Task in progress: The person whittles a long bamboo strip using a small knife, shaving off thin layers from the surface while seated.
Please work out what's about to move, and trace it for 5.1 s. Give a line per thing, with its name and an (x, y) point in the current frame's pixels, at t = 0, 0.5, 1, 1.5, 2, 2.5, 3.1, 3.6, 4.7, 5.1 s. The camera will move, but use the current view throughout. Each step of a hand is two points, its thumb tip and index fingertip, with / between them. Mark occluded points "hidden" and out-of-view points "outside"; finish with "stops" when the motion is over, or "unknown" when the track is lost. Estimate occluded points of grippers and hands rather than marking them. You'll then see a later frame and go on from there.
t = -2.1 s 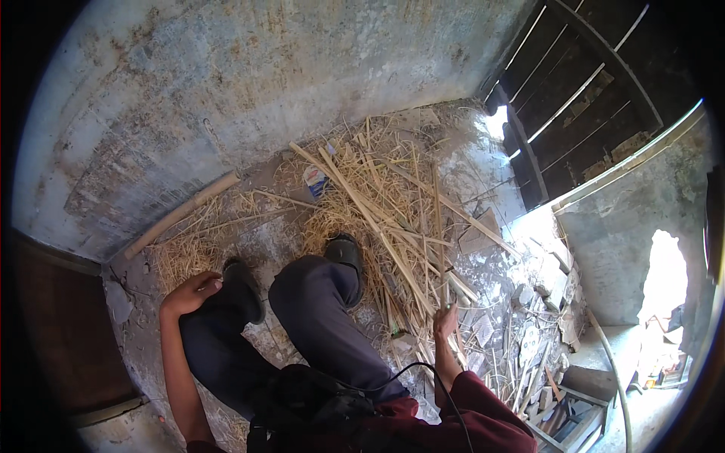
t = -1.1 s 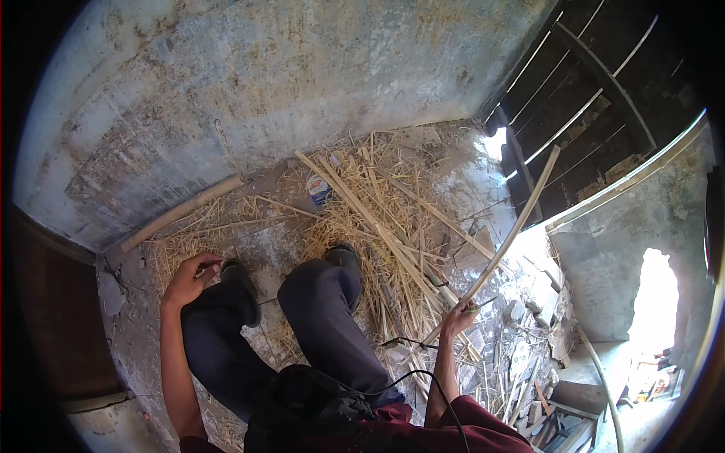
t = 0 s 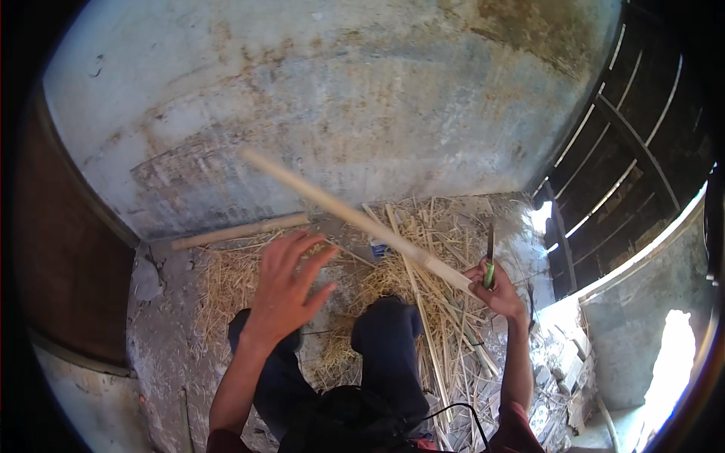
long bamboo strip: (391, 238) (314, 308) (323, 301) (314, 313) (308, 317) (300, 315) (314, 323) (331, 329) (338, 316) (336, 310)
small green-handled knife: (489, 258) (459, 224) (527, 236) (520, 240) (518, 239) (475, 265) (453, 248) (449, 233) (434, 212) (427, 203)
black frayed tie cord: (480, 334) (503, 268) (485, 239) (488, 257) (467, 255) (435, 197) (440, 205) (435, 192) (429, 178) (421, 172)
left hand: (329, 285)/(330, 251) (296, 321)/(291, 303) (280, 323)/(269, 311) (274, 334)/(264, 319) (274, 344)/(253, 335) (281, 348)/(254, 352) (296, 356)/(273, 361) (314, 363)/(295, 371) (321, 356)/(305, 363) (318, 355)/(302, 363)
right hand: (475, 287)/(479, 272) (440, 257)/(449, 242) (502, 250)/(515, 247) (499, 264)/(511, 255) (506, 254)/(507, 251) (480, 277)/(487, 265) (454, 259)/(457, 254) (447, 242)/(451, 237) (429, 222)/(432, 218) (424, 213)/(428, 209)

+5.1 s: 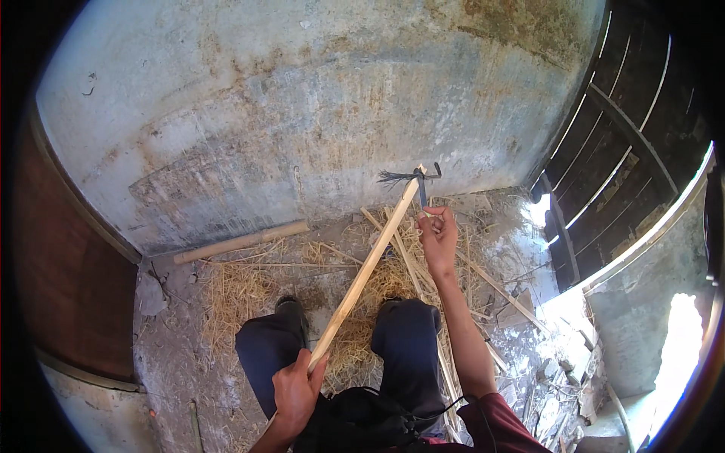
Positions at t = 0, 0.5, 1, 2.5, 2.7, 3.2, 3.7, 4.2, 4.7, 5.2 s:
long bamboo strip: (341, 315) (332, 312) (322, 320) (333, 343) (332, 345) (326, 342) (331, 339) (332, 344) (334, 353) (310, 305)
small green-handled knife: (425, 205) (427, 208) (436, 210) (458, 246) (473, 228) (464, 244) (453, 238) (466, 233) (538, 234) (521, 295)
black frayed tie cord: (417, 174) (407, 177) (405, 188) (431, 245) (442, 242) (433, 232) (426, 235) (447, 233) (521, 227) hidden
left hand: (325, 360)/(309, 369) (314, 359)/(298, 368) (305, 362)/(289, 370) (301, 382)/(283, 385) (300, 382)/(286, 383) (301, 380)/(287, 382) (302, 380)/(286, 385) (301, 380)/(290, 381) (303, 384)/(291, 384) (295, 341)/(281, 343)
right hand: (422, 215)/(426, 211) (428, 217)/(431, 214) (441, 220)/(443, 216) (440, 248)/(444, 244) (455, 245)/(453, 246) (444, 245)/(447, 237) (442, 238)/(444, 234) (462, 229)/(460, 228) (537, 224)/(537, 218) (514, 298)/(519, 294)

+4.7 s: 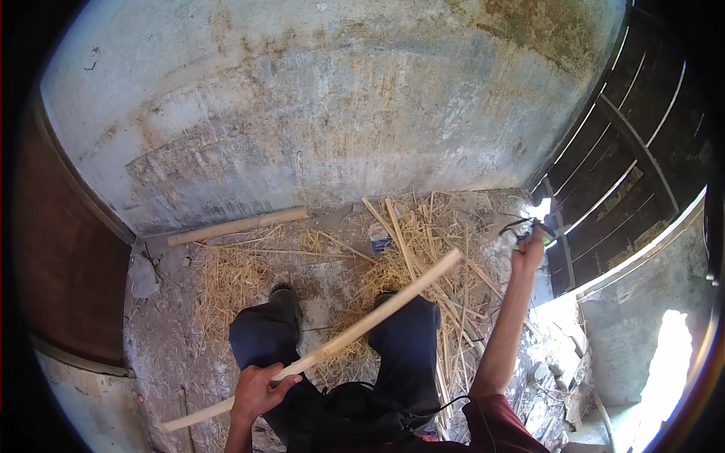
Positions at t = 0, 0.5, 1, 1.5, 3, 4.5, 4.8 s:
long bamboo strip: (330, 348) (307, 298) (345, 294) (333, 284) (329, 252) (343, 244) (363, 251)
small green-handled knife: (537, 236) (515, 295) (441, 217) (416, 192) (364, 233) (394, 215) (397, 215)
left hand: (297, 379)/(284, 378) (291, 336)/(276, 337) (356, 316)/(330, 305) (330, 299)/(329, 313) (324, 270)/(318, 279) (311, 309)/(320, 334) (327, 320)/(336, 334)
right hand: (537, 226)/(537, 220) (508, 298)/(513, 294) (421, 226)/(415, 218) (393, 202)/(393, 200) (364, 243)/(368, 241) (384, 230)/(373, 227) (372, 232)/(364, 231)

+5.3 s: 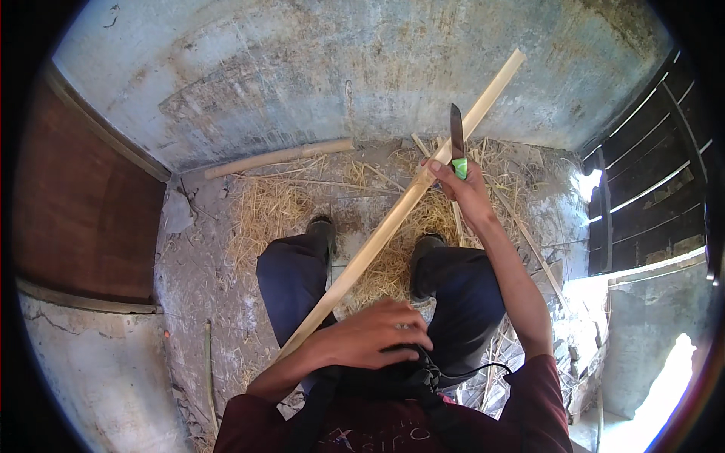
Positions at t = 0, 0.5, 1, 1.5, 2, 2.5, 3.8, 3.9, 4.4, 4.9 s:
long bamboo strip: (418, 187) (419, 191) (421, 180) (408, 136) (403, 131) (407, 126) (418, 162) (420, 164) (424, 158) (427, 161)
small green-handled knife: (459, 149) (458, 153) (460, 151) (403, 216) (369, 237) (364, 231) (405, 205) (407, 203) (408, 201) (425, 189)
left hand: (413, 348)/(427, 334) (413, 315)/(435, 295) (365, 257)/(361, 272) (349, 226)/(358, 254) (360, 259)/(360, 239) (364, 254)/(365, 233) (368, 271)/(353, 256) (373, 268)/(354, 258) (370, 262)/(355, 259) (372, 265)/(356, 266)
right hand: (431, 165)/(432, 174) (431, 169)/(429, 173) (438, 164)/(428, 164) (411, 224)/(423, 203) (380, 249)/(389, 233) (378, 244)/(387, 233) (406, 215)/(403, 199) (411, 214)/(405, 200) (424, 206)/(417, 191) (435, 192)/(433, 179)

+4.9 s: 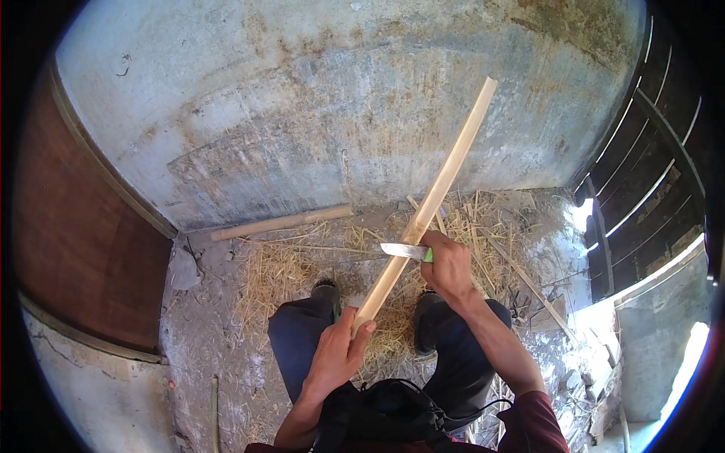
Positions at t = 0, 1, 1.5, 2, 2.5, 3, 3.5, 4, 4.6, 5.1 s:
long bamboo strip: (416, 229) (391, 246) (397, 247) (403, 251) (370, 259) (374, 253) (394, 271) (375, 289) (357, 278) (368, 284)
small green-handled knife: (417, 253) (446, 223) (463, 214) (482, 208) (523, 222) (474, 209) (450, 216) (436, 219) (396, 266) (382, 279)
left hand: (373, 324)/(358, 326) (356, 331)/(344, 335) (358, 334)/(346, 337) (360, 334)/(348, 336) (336, 340)/(326, 345) (337, 342)/(326, 347) (346, 346)/(336, 337) (377, 300)/(379, 305) (356, 293)/(363, 311) (364, 297)/(372, 315)
right hand: (426, 255)/(423, 243) (426, 228)/(418, 225) (439, 217)/(432, 219) (458, 210)/(454, 211) (516, 199)/(514, 199) (448, 215)/(441, 216) (419, 231)/(417, 226) (409, 237)/(410, 224) (399, 274)/(410, 254) (387, 292)/(395, 278)

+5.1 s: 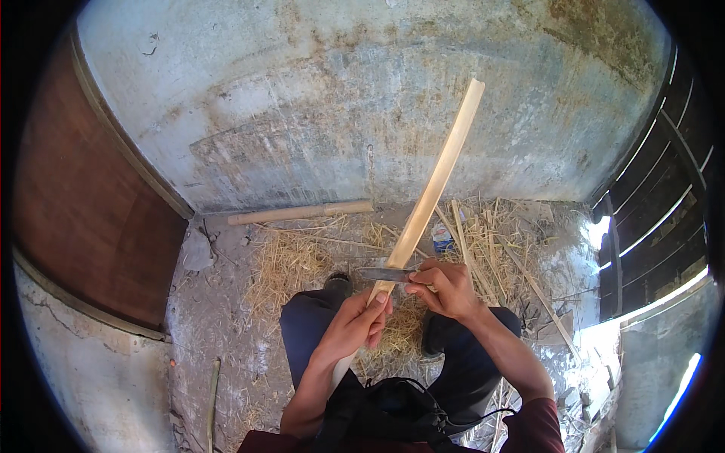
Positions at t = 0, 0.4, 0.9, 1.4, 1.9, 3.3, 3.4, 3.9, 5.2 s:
long bamboo strip: (387, 281) (391, 283) (389, 278) (391, 279) (391, 280) (391, 277) (392, 277) (391, 277) (354, 290)
small green-handled knife: (402, 276) (400, 278) (420, 266) (403, 278) (398, 282) (398, 279) (399, 276) (402, 274) (423, 236)
left hand: (383, 293)/(388, 312) (390, 296)/(391, 303) (387, 294)/(388, 312) (388, 295)/(390, 311) (390, 296)/(392, 313) (389, 296)/(390, 315) (388, 294)/(391, 313) (387, 294)/(387, 315) (351, 307)/(354, 328)
right hand: (406, 290)/(414, 276) (403, 291)/(411, 281) (413, 282)/(427, 271) (404, 290)/(415, 277) (402, 295)/(412, 287) (401, 290)/(409, 280) (401, 289)/(409, 279) (402, 285)/(413, 277) (423, 245)/(434, 241)

